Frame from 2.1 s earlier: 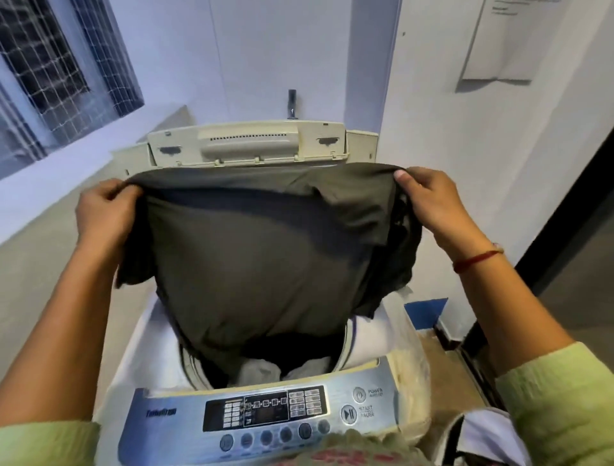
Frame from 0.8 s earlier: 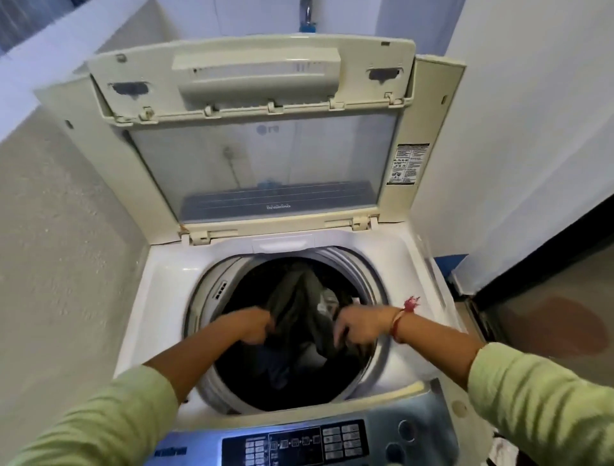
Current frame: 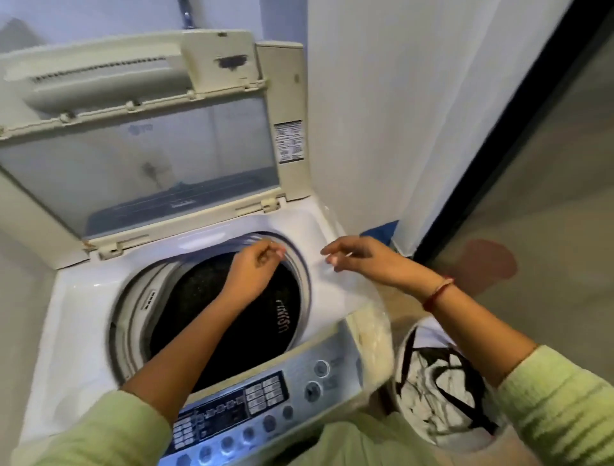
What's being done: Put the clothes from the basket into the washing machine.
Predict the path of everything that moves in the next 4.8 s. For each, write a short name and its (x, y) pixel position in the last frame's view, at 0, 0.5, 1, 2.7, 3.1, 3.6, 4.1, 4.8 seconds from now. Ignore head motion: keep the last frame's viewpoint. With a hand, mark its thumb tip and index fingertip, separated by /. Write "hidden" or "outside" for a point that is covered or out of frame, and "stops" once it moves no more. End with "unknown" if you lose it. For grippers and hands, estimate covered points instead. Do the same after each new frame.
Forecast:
plain white T-shirt: (436, 394) (436, 394) (436, 394) (517, 274) (396, 181) (264, 219) (251, 276) (197, 278)
left hand: (280, 253)/(285, 252) (502, 329)/(499, 336) (434, 384)/(430, 380) (527, 194)/(544, 215) outside/(278, 8) (17, 176)/(60, 158) (137, 281)/(135, 265) (34, 311)/(69, 257)
right hand: (331, 262)/(321, 256) (534, 365)/(529, 360) (468, 406)/(462, 401) (535, 307)/(551, 277) (594, 136)/(568, 165) (294, 66)/(287, 75) (319, 312)/(307, 257) (244, 238)/(245, 227)

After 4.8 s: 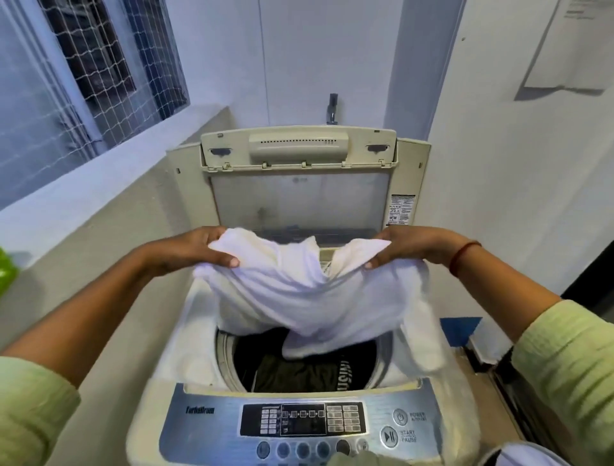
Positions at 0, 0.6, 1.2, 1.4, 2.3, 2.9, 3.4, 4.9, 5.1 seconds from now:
plain white T-shirt: (312, 293) (305, 347) (307, 269) (309, 329) (300, 362) (313, 349) stops
left hand: (242, 269)/(250, 248) (249, 332)/(242, 332) (251, 246)/(259, 242) (273, 342)/(273, 327) (295, 349)/(285, 346) (524, 331)/(523, 335) outside outside outside
right hand: (365, 268)/(366, 261) (393, 322)/(373, 310) (370, 249)/(363, 233) (344, 326)/(340, 318) (343, 331)/(340, 326) (543, 334)/(538, 328) outside outside outside

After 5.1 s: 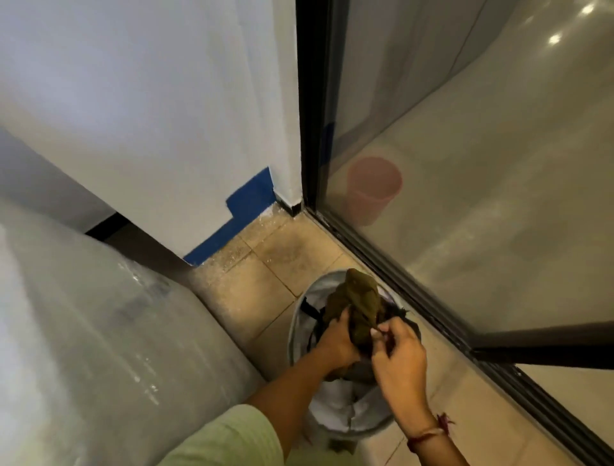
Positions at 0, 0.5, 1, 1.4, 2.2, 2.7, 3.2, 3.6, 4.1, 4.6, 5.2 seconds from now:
olive-brown garment: (357, 306) (376, 315) outside hidden outside outside outside outside outside stops
left hand: (377, 349)/(354, 305) (411, 273)/(406, 233) unknown
right hand: (378, 334)/(379, 339) (544, 345)/(511, 320) outside/(41, 310) unknown

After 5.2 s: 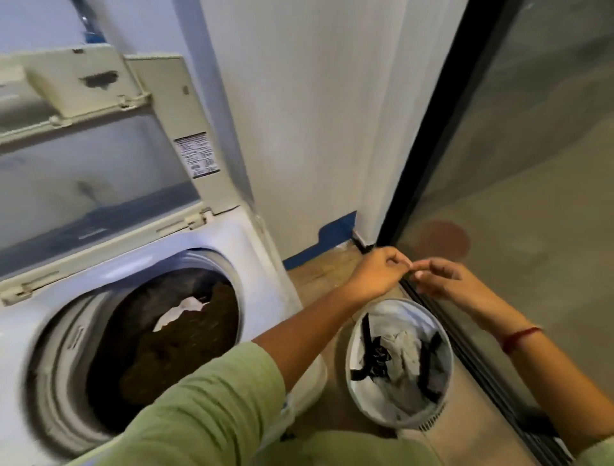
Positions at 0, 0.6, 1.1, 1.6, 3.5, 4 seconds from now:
white garment with small motifs: (403, 357) (403, 357) (403, 357) (406, 355) (175, 280) (115, 311)
left hand: (407, 265)/(410, 268) (397, 348)/(396, 351) (391, 374)/(388, 369) (383, 384)/(381, 377) (61, 243)/(79, 254) outside/(17, 262)
right hand: (416, 275)/(408, 271) (434, 350)/(429, 346) (411, 375)/(410, 366) (405, 366)/(410, 354) (235, 223)/(228, 236) (180, 135)/(166, 154)

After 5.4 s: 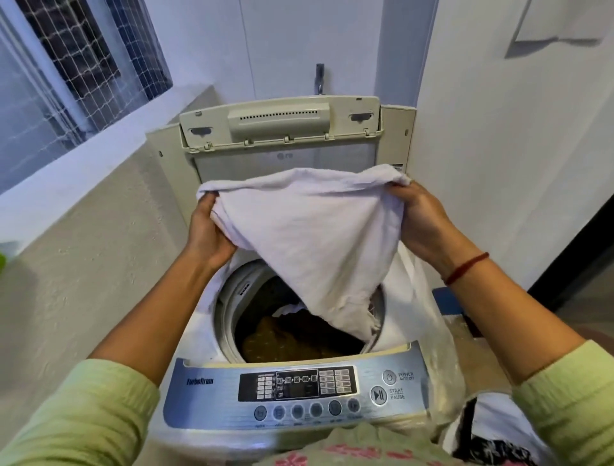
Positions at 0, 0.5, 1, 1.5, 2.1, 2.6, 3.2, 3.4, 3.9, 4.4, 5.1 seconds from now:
white garment with small motifs: (317, 235) (346, 266) (290, 277) (324, 290) (300, 329) (302, 304) (319, 330) stops
black leaf-print garment: (499, 452) (499, 452) (499, 452) (499, 452) (499, 452) (499, 452) (499, 452) (499, 452) (499, 452) outside (521, 460)
left hand: (220, 188)/(247, 186) (264, 261)/(270, 255) (330, 215)/(322, 219) (283, 263)/(274, 265) (271, 318)/(267, 313) (285, 316)/(293, 309) (337, 300)/(339, 303) (413, 265)/(415, 260) (602, 421)/(568, 389) outside/(500, 451) outside/(497, 445)
right hand: (381, 188)/(371, 175) (463, 200)/(460, 197) (323, 238)/(343, 169) (339, 231)/(331, 228) (364, 312)/(350, 308) (336, 320)/(323, 316) (352, 293)/(343, 289) (429, 271)/(419, 261) outside outside/(533, 465) (524, 464)/outside

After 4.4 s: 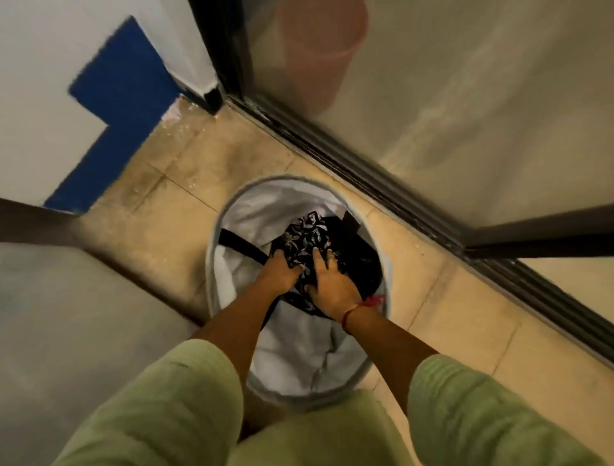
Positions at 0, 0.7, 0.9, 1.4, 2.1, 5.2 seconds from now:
black leaf-print garment: (312, 252) (304, 248) (301, 245) hidden (287, 443) hidden
left hand: (305, 268)/(287, 250) (309, 285)/(281, 249) (303, 253)/(315, 254) (165, 438)/(210, 336) (352, 448)/(322, 348) unknown
right hand: (311, 282)/(315, 244) (302, 267)/(315, 267) (282, 283)/(301, 289) unknown

